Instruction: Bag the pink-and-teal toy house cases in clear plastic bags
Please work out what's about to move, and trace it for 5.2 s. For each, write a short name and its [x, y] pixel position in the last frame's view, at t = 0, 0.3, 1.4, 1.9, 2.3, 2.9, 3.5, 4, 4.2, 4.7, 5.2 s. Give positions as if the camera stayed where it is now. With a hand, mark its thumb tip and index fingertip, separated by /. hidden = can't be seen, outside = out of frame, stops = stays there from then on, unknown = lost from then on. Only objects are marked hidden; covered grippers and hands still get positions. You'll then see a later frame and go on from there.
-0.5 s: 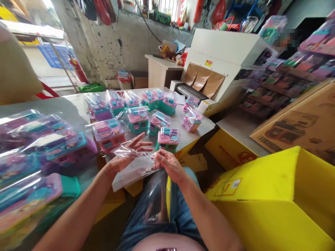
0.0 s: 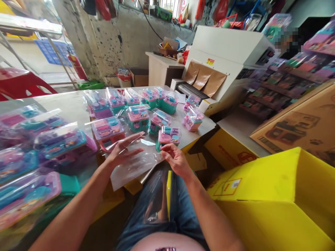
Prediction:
pink-and-teal toy house case: [169, 138] [169, 138] [159, 143] [156, 144] [156, 145] [155, 146] [154, 147] [160, 146] [166, 144] [168, 142] [168, 141]
clear plastic bag: [136, 159] [134, 153] hidden [135, 165] [134, 165] [138, 159] [138, 158] [142, 153] [149, 147] [166, 142] [167, 140]
left hand: [142, 149]/[143, 133] [147, 159]/[152, 139] unknown
right hand: [164, 151]/[163, 150] [171, 144]/[182, 124] [162, 151]/[162, 129] [160, 153]/[157, 131] [160, 154]/[157, 132] [160, 151]/[155, 129] [156, 161]/[148, 142] [162, 152]/[160, 136] [170, 149]/[170, 134] [185, 148]/[185, 137] [185, 150]/[180, 142]

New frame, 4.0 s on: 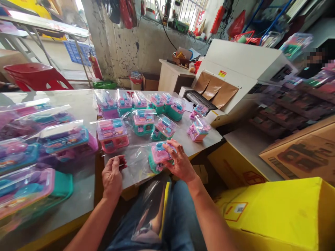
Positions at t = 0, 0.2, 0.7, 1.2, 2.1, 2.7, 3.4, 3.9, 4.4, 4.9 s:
pink-and-teal toy house case: [161, 156] [167, 155] [169, 152] [169, 150] [166, 149] [168, 153] [170, 154] [171, 155] [168, 156] [142, 149]
clear plastic bag: [141, 160] [149, 155] [168, 152] [169, 149] [167, 149] [167, 151] [171, 152] [171, 153] [167, 154] [143, 147]
left hand: [119, 158]/[123, 159] [122, 151]/[130, 151] [147, 143]/[157, 138] unknown
right hand: [162, 162]/[162, 145] [170, 160]/[173, 144] [187, 160]/[188, 149] [186, 163]/[183, 152] [181, 164]/[179, 155] [179, 154]/[179, 153] [191, 149]/[187, 152] [178, 159]/[173, 168] [176, 159]/[175, 164] [170, 148]/[178, 143]

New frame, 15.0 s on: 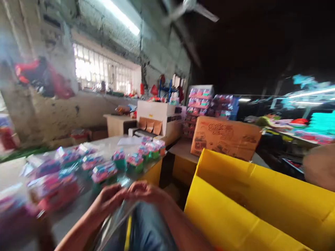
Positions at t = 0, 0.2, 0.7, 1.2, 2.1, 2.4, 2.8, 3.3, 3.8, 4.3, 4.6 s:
clear plastic bag: [119, 213] [124, 217] [127, 209] [114, 230] [119, 189] [115, 192] [96, 181] [96, 201] [108, 193] [108, 204] [111, 204]
stack of clear plastic bags: [119, 227] [128, 225] [129, 219] [136, 228] [129, 204] [123, 219] [126, 212] [135, 217] [138, 232] stops
left hand: [127, 190]/[123, 200] [124, 185]/[124, 195] [119, 191]/[124, 192] [117, 199]/[117, 205] [105, 181]/[106, 188] [103, 180]/[104, 188] [88, 175]/[90, 181] [86, 178]/[94, 177] [87, 185]/[99, 182] [102, 203]/[106, 190] [113, 199]/[112, 184]
right hand: [133, 194]/[134, 195] [133, 186]/[135, 189] [134, 183]/[137, 185] [141, 189]/[142, 192] [109, 244]/[111, 213] outside/[110, 238] [125, 224]/[127, 224] [136, 249]/[131, 249] [117, 202]/[120, 191] [122, 199]/[123, 200] [117, 208]/[116, 210]

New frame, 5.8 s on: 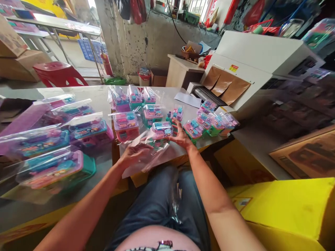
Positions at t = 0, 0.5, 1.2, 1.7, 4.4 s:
pink-and-teal toy house case: [161, 133] [173, 128] [163, 143] [162, 141] [152, 140]
clear plastic bag: [145, 153] [144, 144] [141, 153] [143, 149] [143, 143]
right hand: [165, 138]/[172, 118] [175, 133]/[183, 114] [166, 149]/[166, 129] [165, 143]/[163, 128] [161, 146]/[154, 137]

